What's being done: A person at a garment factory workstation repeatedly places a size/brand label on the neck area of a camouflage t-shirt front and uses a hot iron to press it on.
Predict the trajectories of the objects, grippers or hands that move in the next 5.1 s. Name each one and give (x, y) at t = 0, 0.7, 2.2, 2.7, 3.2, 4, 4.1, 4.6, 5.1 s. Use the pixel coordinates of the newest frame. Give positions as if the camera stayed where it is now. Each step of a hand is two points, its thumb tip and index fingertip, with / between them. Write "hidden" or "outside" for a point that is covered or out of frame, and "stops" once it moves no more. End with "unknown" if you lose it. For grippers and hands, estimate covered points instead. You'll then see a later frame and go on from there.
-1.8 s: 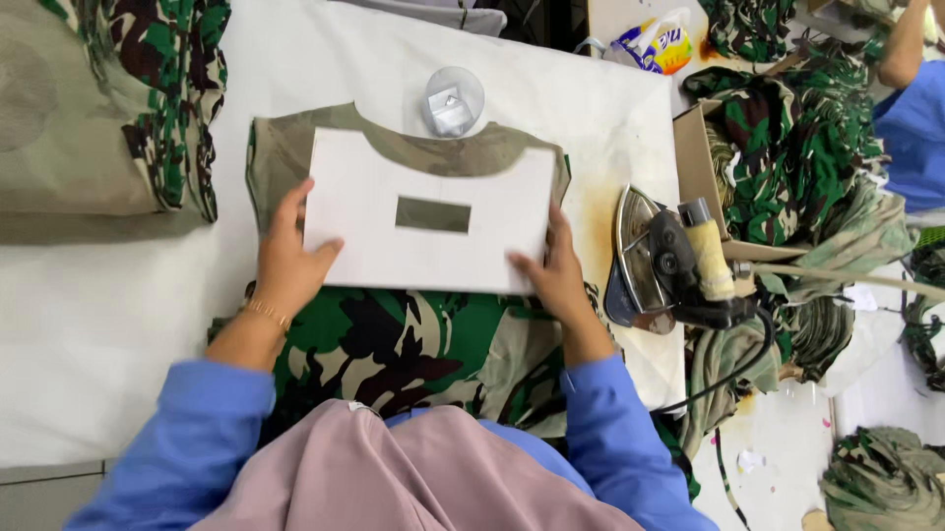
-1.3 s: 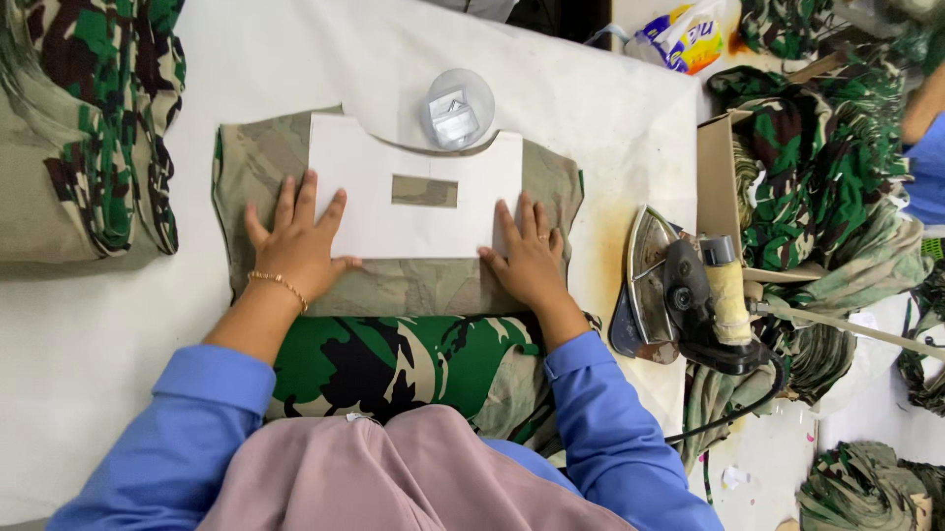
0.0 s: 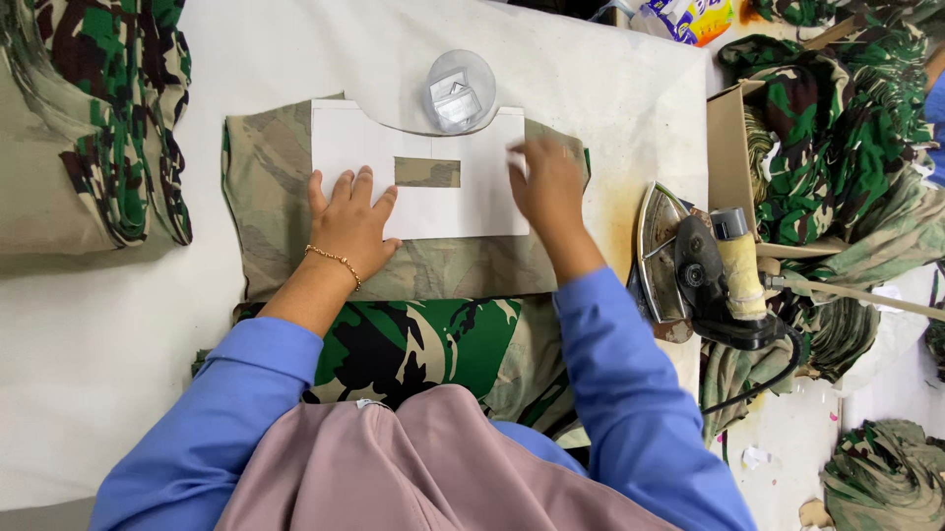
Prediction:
small white size label: hidden hidden hidden hidden hidden (440, 258) (438, 208) (446, 167) (435, 173)
small bunch of white labels: hidden (460, 86) (444, 399) (446, 453) (448, 443) (378, 272) (369, 228) (386, 203) (383, 202)
left hand: (396, 252)/(391, 202) (401, 250)/(395, 199) (432, 418)/(431, 409) (427, 445)/(433, 450) (428, 441)/(437, 443) (389, 252)/(402, 267) (388, 209)/(390, 230) (398, 210)/(392, 189) (395, 211)/(388, 181)
right hand: (503, 173)/(507, 160) (480, 92)/(468, 76) (460, 379)/(455, 366) (471, 440)/(459, 433) (461, 425)/(453, 423) (466, 265)/(461, 257) (461, 218)/(457, 212) (451, 196)/(451, 186) (445, 199)/(440, 196)

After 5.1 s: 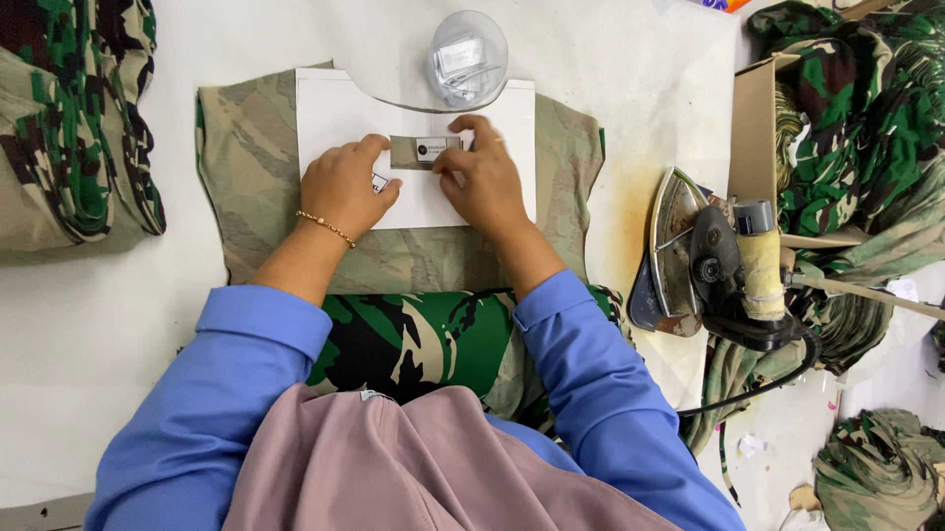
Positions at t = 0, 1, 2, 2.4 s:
small bunch of white labels: (380, 181) (382, 182) (300, 155) (283, 159)
left hand: (393, 191)/(385, 157) (396, 190)/(387, 156) (324, 161)/(307, 153) (321, 171)/(292, 158)
right hand: (447, 179)/(443, 176) (405, 213)/(432, 165) (478, 193)/(477, 182) (479, 211)/(479, 184)

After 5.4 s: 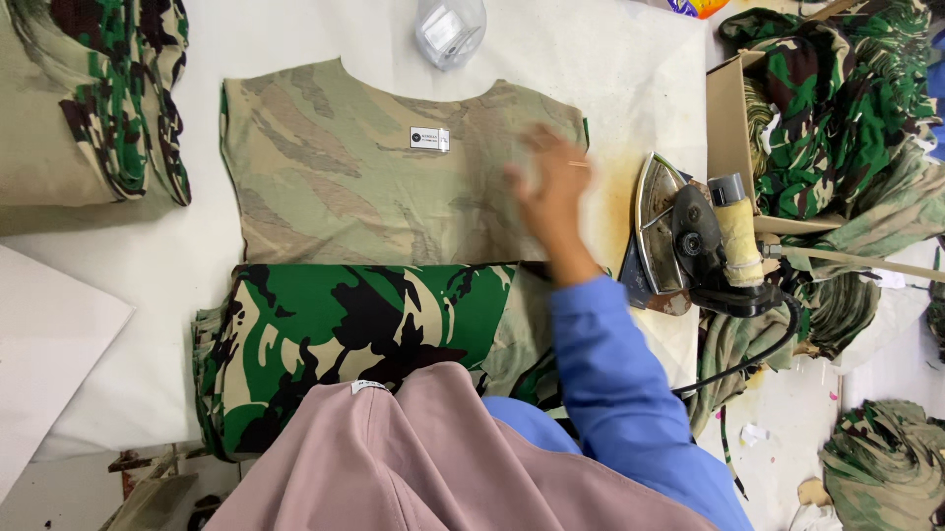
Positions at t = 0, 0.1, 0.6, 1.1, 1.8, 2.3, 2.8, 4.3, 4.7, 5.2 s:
steam iron with taped handle: (700, 240) (700, 240) (680, 234) (456, 146) (659, 209) (693, 229) stops
small bunch of white labels: hidden hidden hidden (29, 394) (129, 407) (378, 347) (366, 399) (323, 174) (288, 136) (280, 107)
camouflage t-shirt panel: (413, 324) (413, 324) (413, 324) (413, 324) (413, 324) (413, 324) (413, 324) (427, 219) (414, 205) (412, 198)
right hand: (515, 169)/(527, 144) (647, 166)/(706, 134) (658, 206)/(695, 195) (416, 120)/(444, 95) (652, 149)/(682, 152) (605, 231)/(624, 189) (501, 369)/(475, 361) (514, 183)/(530, 182) (537, 143)/(538, 144) (524, 113)/(532, 111)

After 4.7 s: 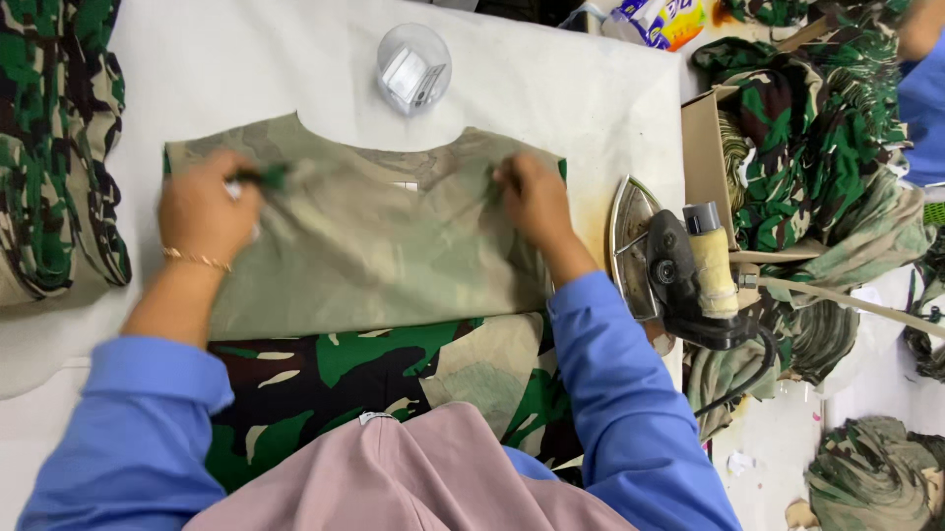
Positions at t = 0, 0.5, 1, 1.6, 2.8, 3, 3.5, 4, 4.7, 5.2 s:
small white size label: hidden hidden hidden hidden hidden (333, 263) (390, 333) (403, 335) (403, 323) (392, 191)
small bunch of white labels: (233, 189) (226, 155) (245, 147) (269, 137) (317, 199) (314, 210) (319, 334) (348, 349) (346, 327) (352, 262)
left hand: (247, 195)/(257, 172) (232, 160)/(236, 152) (300, 193)/(303, 186) (276, 151)/(280, 129) (314, 210)/(329, 180) (344, 203)/(342, 184) (358, 319)/(373, 316) (387, 343)/(386, 335) (387, 333)/(381, 320) (356, 199)/(356, 195)
right hand: (508, 185)/(509, 186) (493, 152)/(502, 149) (428, 222)/(435, 217) (431, 226)/(418, 197) (523, 191)/(539, 159) (478, 252)/(471, 233) (402, 344)/(397, 327) (414, 348)/(415, 326) (421, 326)/(421, 316) (407, 198)/(408, 187)

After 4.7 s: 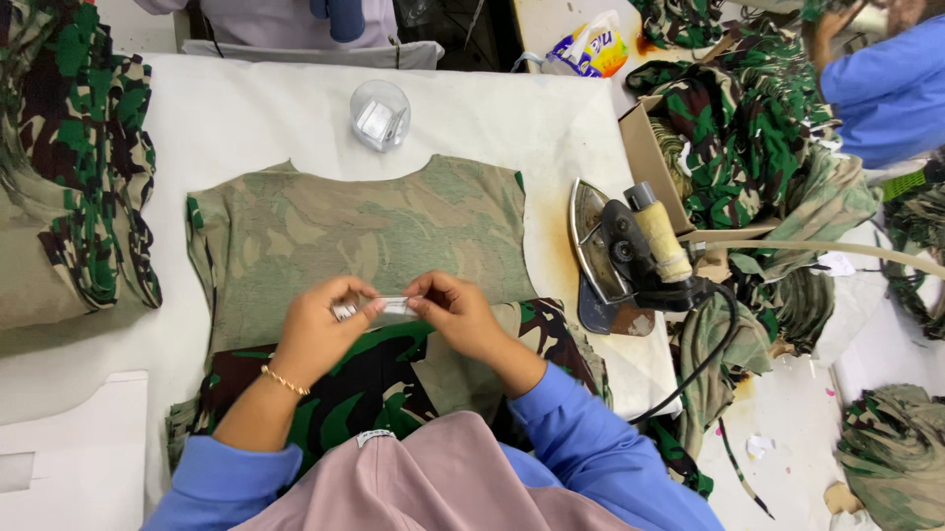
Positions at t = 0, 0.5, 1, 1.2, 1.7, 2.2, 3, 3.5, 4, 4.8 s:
steam iron with taped handle: (628, 248) (628, 248) (628, 248) (628, 248) (628, 248) (630, 246) (396, 202) (609, 250) (626, 254) (626, 254)
small white size label: (393, 305) (379, 212) stops
small bunch of white labels: (344, 310) (348, 267) (350, 234) (348, 235) (350, 233) (245, 262) hidden hidden hidden hidden
camouflage t-shirt panel: (387, 369) (387, 369) (387, 369) (387, 369) (387, 369) (387, 369) (387, 369) (387, 369) (404, 380) (412, 363)
left hand: (379, 313)/(373, 303) (348, 221)/(348, 217) (366, 237)/(360, 210) (365, 236)/(357, 210) (363, 235)/(356, 212) (286, 252)/(274, 234) (310, 372)/(323, 371) (285, 412)/(299, 408) (398, 411)/(401, 396) (249, 420)/(264, 400)
right hand: (409, 307)/(408, 300) (391, 215)/(390, 207) (388, 227)/(385, 207) (387, 229)/(382, 202) (388, 230)/(385, 211) (621, 222)/(652, 196) (349, 163)/(387, 159) (581, 203)/(616, 202) (472, 393)/(419, 394) (584, 333)/(571, 314)

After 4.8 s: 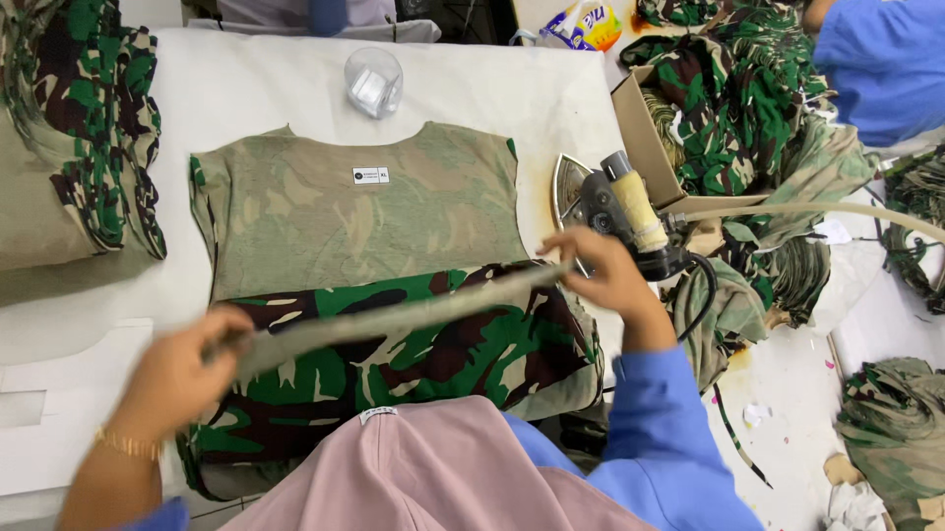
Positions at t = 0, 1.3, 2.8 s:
camouflage t-shirt panel: (399, 317) (367, 225) (379, 221)
left hand: (238, 359)/(253, 342) (255, 144)/(248, 135) (278, 150)/(249, 135)
right hand: (562, 278)/(549, 259) (458, 143)/(459, 118) (462, 134)/(449, 124)

